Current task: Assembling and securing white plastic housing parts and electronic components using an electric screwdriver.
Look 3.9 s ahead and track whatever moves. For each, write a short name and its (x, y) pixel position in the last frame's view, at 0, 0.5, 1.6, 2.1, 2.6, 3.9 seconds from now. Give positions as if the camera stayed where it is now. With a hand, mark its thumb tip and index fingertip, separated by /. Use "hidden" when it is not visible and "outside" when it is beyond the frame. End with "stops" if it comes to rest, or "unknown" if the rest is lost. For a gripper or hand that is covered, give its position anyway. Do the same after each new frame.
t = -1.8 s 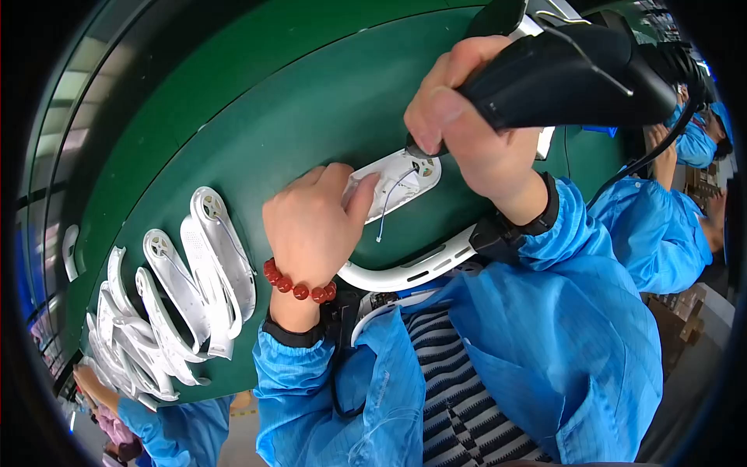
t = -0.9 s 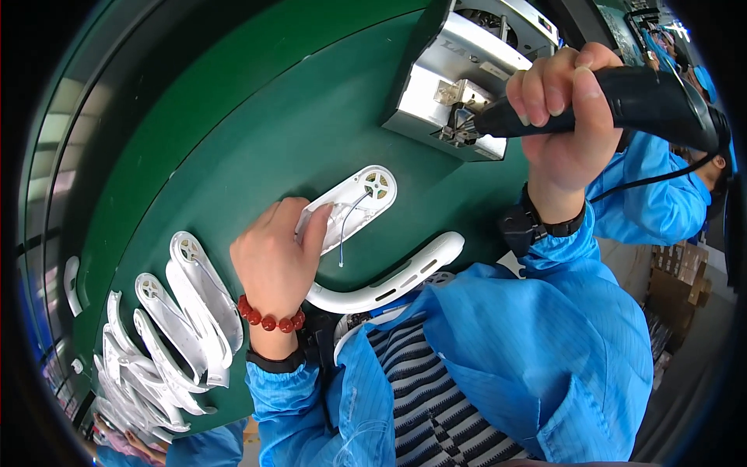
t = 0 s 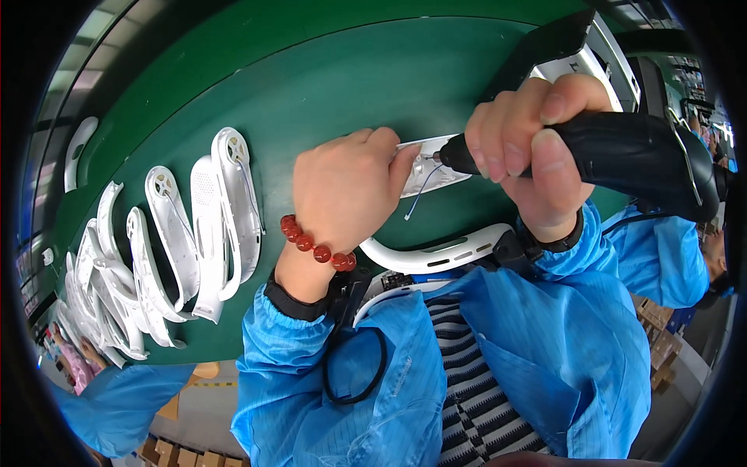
black electric screwdriver: (589, 152) (583, 134) (672, 165) (667, 164) (609, 185) (633, 203)
white curved housing with wire: (420, 166) hidden (450, 164) (447, 164) (437, 161) (416, 101)
right hand: (541, 145)/(554, 105) (521, 123)/(528, 86) (662, 146)/(669, 123) (657, 148)/(652, 129) (576, 184)/(582, 142) (642, 208)/(640, 179)

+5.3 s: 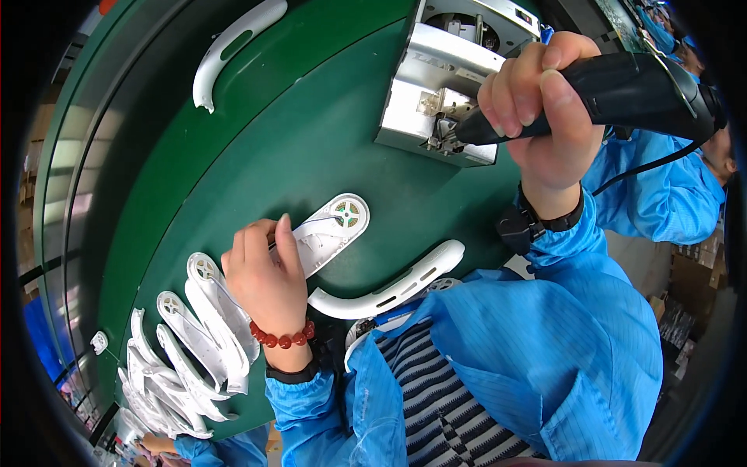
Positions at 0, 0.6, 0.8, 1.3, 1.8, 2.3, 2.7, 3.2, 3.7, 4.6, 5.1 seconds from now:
black electric screwdriver: (589, 96) (583, 116) (524, 172) (415, 157) (411, 146) (573, 115) (567, 92) (490, 174) (365, 224) (334, 258) (340, 249)
white curved housing with wire: (313, 239) (336, 247) (334, 248) (324, 251) (328, 246) (336, 243) (335, 242) (327, 245) (309, 259) (308, 264) (309, 265)
left hand: (289, 225)/(278, 228) (333, 228)/(312, 234) (337, 221)/(315, 235) (331, 220)/(314, 239) (327, 220)/(310, 244) stops
right hand: (559, 91)/(550, 61) (516, 109)/(520, 91) (489, 161)/(496, 119) (360, 172)/(361, 135) (324, 198)/(325, 163) (587, 90)/(570, 69) (566, 71)/(548, 51) (499, 158)/(479, 118) (340, 243)/(333, 172) (310, 281)/(294, 215) (322, 260)/(302, 198)

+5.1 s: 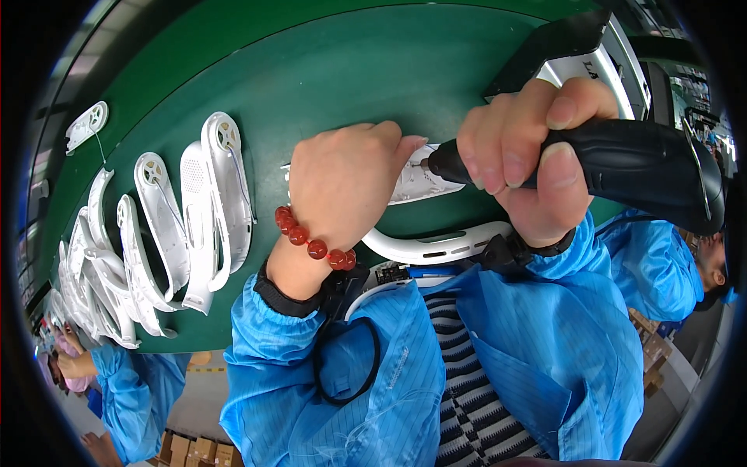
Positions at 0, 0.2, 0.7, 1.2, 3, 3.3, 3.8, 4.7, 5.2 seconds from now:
black electric screwdriver: (584, 161) (576, 145) (639, 174) (676, 179) (590, 296) (635, 309) (679, 204) (637, 163) (624, 137)
white curved housing with wire: (404, 176) (403, 175) (415, 177) (427, 176) (412, 187) (441, 159) outside stops
white housing with blue battery: (437, 248) (437, 248) (437, 248) (437, 248) (437, 248) (437, 248) (443, 251) (417, 189) (420, 190)
left hand: (414, 145)/(378, 159) (413, 143)/(378, 158) (409, 148)/(374, 162) (407, 147)/(372, 161) (405, 153)/(374, 159) (419, 115)/(380, 119) (429, 276)/(434, 243) (406, 160)/(381, 171) (408, 158)/(381, 172)
right hand: (558, 162)/(552, 100) (536, 147)/(530, 92) (608, 179)/(612, 132) (678, 161)/(681, 140) (489, 282)/(523, 250) (594, 328)/(636, 296) (673, 178)/(683, 163) (598, 131)/(595, 122) (569, 119)/(569, 100)

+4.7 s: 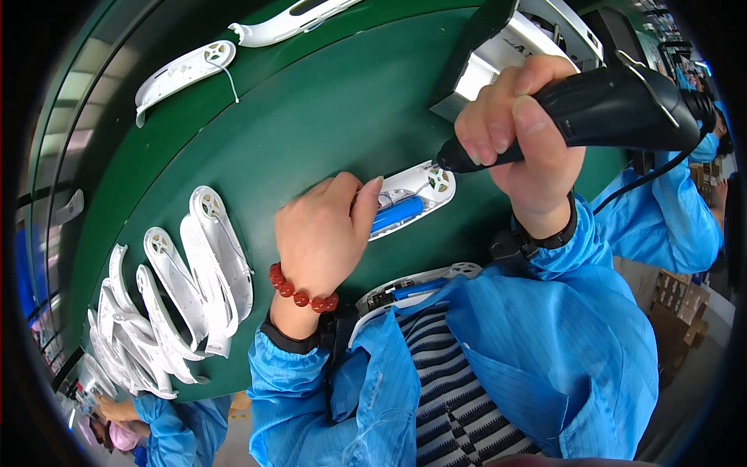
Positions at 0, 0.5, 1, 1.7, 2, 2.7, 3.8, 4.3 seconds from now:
black electric screwdriver: (578, 114) (556, 93) (556, 91) (647, 120) (638, 109) (580, 159) (592, 155) (627, 159)
white housing with blue battery: (391, 208) (393, 207) (396, 204) (397, 204) (397, 204) (398, 202) (392, 203) (374, 246)
left hand: (370, 184)/(353, 200) (373, 182)/(354, 201) (373, 180)/(352, 203) (368, 181)/(351, 202) (369, 182)/(351, 199) (375, 177)/(355, 196) (372, 188)/(352, 197) (351, 236)/(396, 263)
right hand: (522, 99)/(519, 91) (491, 99)/(487, 80) (463, 106)/(470, 87) (636, 98)/(638, 75) (622, 89)/(625, 66) (548, 169)/(543, 131) (577, 161)/(570, 132) (667, 154)/(664, 138)

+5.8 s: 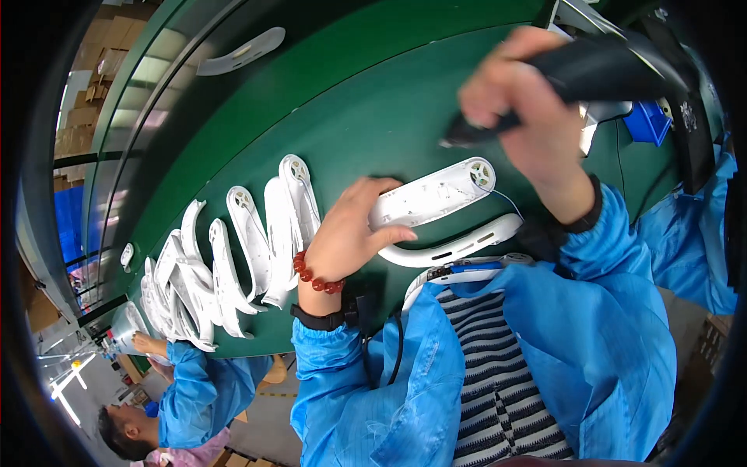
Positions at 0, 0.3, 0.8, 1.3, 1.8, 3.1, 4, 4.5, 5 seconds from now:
black electric screwdriver: (566, 76) (425, 42) (514, 64) (539, 106) (593, 133) (574, 147) (636, 190) (647, 118) (634, 106)
white housing with blue battery: (455, 249) (455, 249) (455, 249) (455, 249) (455, 249) (447, 204) (448, 207) (430, 233) (430, 233)
white curved housing with loose blue wire: (430, 195) (424, 196) (433, 191) (450, 197) (429, 173) (372, 162) stops
white curved housing with wire: (242, 54) (242, 54) (242, 54) (242, 54) (242, 54) (242, 54) (242, 54) outside outside
left hand: (407, 233)/(391, 189) (398, 202)/(392, 183) (410, 187)/(395, 156) (425, 192)/(423, 183) (420, 207)/(409, 156) (430, 182)/(416, 199) (425, 190)/(415, 198) outside outside
right hand: (508, 79)/(503, 59) (369, 71)/(385, 63) (520, 40)/(487, 27) (527, 85)/(504, 55) (651, 131)/(607, 86) (558, 158)/(544, 126) (565, 217)/(578, 177) (647, 119)/(639, 91) (633, 111)/(631, 85)

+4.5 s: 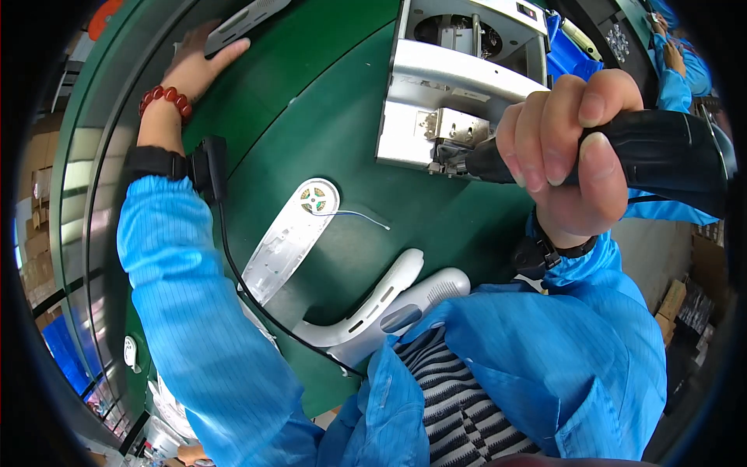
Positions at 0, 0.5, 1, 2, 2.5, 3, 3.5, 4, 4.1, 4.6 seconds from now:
black electric screwdriver: (607, 154) (589, 174) (665, 146) (475, 361) (400, 346) (411, 341) (464, 370) (612, 271) (623, 275) (598, 299)
white housing with blue battery: (368, 309) (368, 309) (368, 309) (379, 290) (371, 298) (371, 300) (360, 304) (194, 166) (193, 168) (204, 195)
white curved housing with loose blue wire: (287, 239) (287, 239) (287, 239) (287, 239) (287, 239) (287, 239) (287, 239) (287, 239) (287, 239) (307, 375)
white curved housing with wire: (245, 21) (253, 22) (268, 162) (241, 232) (241, 232) (241, 232) (241, 232) (241, 232) (241, 232) (297, 300)
left hand: (241, 47)/(212, 21) (260, 29)/(238, 2) (256, 163)/(263, 130) (345, 274)/(352, 270) (335, 276)/(343, 260) (338, 278)/(344, 265) (338, 281)/(339, 270) (174, 158)/(175, 155) (174, 166)/(169, 162) (285, 288)/(270, 270)
right hand: (606, 155)/(592, 108) (588, 193)/(583, 121) (628, 144)/(614, 97) (456, 395)/(457, 321) (383, 374)/(377, 300) (381, 365)/(378, 298) (373, 373)/(376, 353) (651, 255)/(652, 234) (646, 258)/(650, 235) (539, 269)/(550, 232)

